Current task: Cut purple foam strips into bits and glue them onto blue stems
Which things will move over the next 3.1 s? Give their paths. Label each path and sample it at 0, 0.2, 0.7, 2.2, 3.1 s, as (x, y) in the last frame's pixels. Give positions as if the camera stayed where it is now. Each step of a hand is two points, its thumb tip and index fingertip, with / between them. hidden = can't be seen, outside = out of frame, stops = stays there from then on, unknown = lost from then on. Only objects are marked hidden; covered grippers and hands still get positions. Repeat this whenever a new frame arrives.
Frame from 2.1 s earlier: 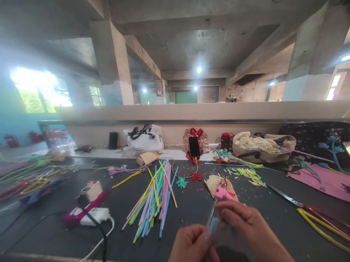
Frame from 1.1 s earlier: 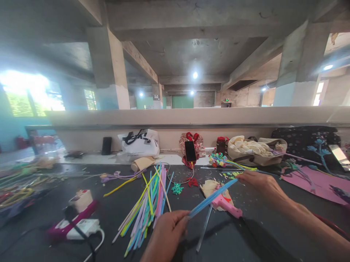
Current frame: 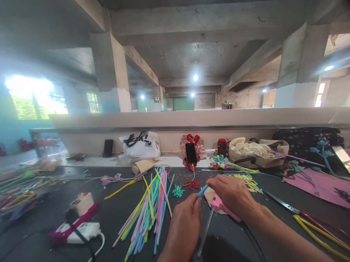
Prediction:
blue pipe cleaner stem: (202, 193) (205, 191) (191, 208) (201, 220) (197, 225)
blue pipe cleaner stem: (202, 193) (205, 191) (190, 208) (188, 225) (186, 226)
blue pipe cleaner stem: (202, 193) (205, 191) (190, 208) (185, 225) (183, 227)
left hand: (203, 200)/(207, 202) (207, 200)/(213, 214) (197, 198)/(198, 202) (191, 187)/(191, 181) (196, 199)/(201, 202)
right hand: (213, 187)/(209, 188) (206, 183)/(202, 185) (200, 186)/(197, 180) (201, 185)/(204, 191) (204, 193)/(205, 201)

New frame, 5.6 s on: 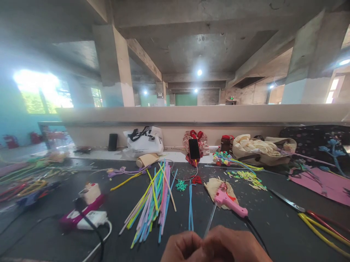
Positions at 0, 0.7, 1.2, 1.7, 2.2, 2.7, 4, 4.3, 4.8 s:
blue pipe cleaner stem: hidden hidden hidden (211, 237) (212, 228) (220, 228) (220, 221) (224, 217) (224, 221)

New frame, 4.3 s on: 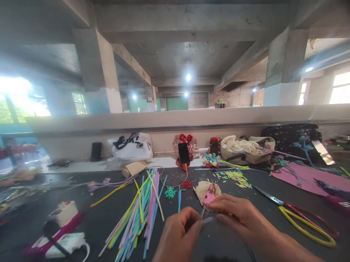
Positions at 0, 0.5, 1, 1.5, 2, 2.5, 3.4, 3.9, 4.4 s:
blue pipe cleaner stem: (207, 221) (208, 225) (208, 217) (199, 212) (199, 209) hidden hidden hidden (201, 221)
left hand: (203, 222)/(200, 232) (204, 227)/(204, 237) (206, 216)/(206, 223) (205, 220)/(200, 218) (203, 212)/(200, 220) (201, 234)/(198, 232) (206, 223)/(200, 224) (201, 233)/(201, 237) (202, 217)/(196, 224)
right hand: (219, 216)/(208, 212) (218, 225)/(214, 234) (216, 223)/(213, 230) (205, 218)/(197, 217) (206, 217)/(204, 218) (206, 239)/(197, 232) (205, 226)/(204, 225) (211, 233)/(206, 235) (201, 218)/(199, 218)

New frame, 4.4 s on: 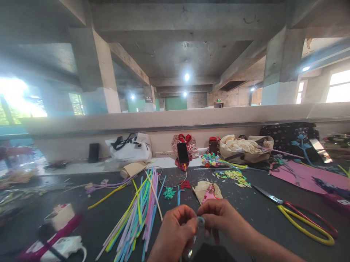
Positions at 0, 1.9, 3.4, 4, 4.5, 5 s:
blue pipe cleaner stem: (200, 222) hidden (195, 230) (213, 218) (204, 209) (220, 201)
blue pipe cleaner stem: (179, 198) (179, 198) (179, 198) (179, 198) (175, 223) (176, 224)
blue pipe cleaner stem: (178, 198) (178, 198) (178, 198) (178, 198) (173, 225) (175, 226)
right hand: (200, 218)/(198, 219) outside (196, 212)/(196, 219) (215, 177)/(216, 184) (226, 168)/(226, 178) (237, 166)/(237, 172)

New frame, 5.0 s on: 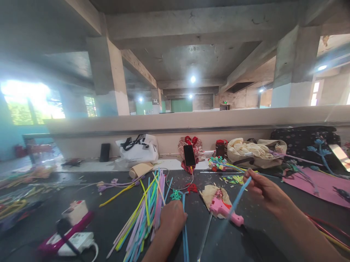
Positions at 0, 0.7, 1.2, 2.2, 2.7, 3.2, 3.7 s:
blue pipe cleaner stem: (232, 208) (179, 224) (166, 238) stops
blue pipe cleaner stem: (186, 229) (157, 211) (160, 219) (199, 237) (202, 220) (208, 228) (200, 234)
blue pipe cleaner stem: (184, 231) (154, 211) (158, 217) (170, 195) (159, 237) stops
left hand: (182, 215)/(181, 212) (165, 195)/(162, 191) (171, 210)/(167, 211) (174, 199)/(177, 192) (201, 224)/(200, 230) (206, 227)/(205, 234) (205, 240)/(202, 243)
right hand: (249, 172)/(249, 179) (190, 186)/(188, 191) (193, 181)/(191, 185) (212, 215)/(210, 223) (208, 221)/(211, 224) (210, 236)/(207, 238) (204, 249)/(200, 249)

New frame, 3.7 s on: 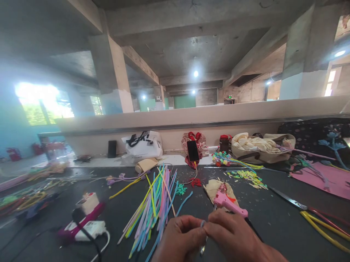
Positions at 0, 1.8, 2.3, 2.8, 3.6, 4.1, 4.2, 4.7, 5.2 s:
blue pipe cleaner stem: (203, 224) hidden hidden (212, 238) (199, 199) (198, 198) (198, 198) (199, 201) (201, 204)
right hand: (207, 238)/(204, 238) outside outside (222, 240)/(218, 241) (203, 202)/(201, 200) (202, 201)/(199, 197) (203, 203)/(200, 199) (205, 206)/(200, 208) (201, 201)/(200, 203)

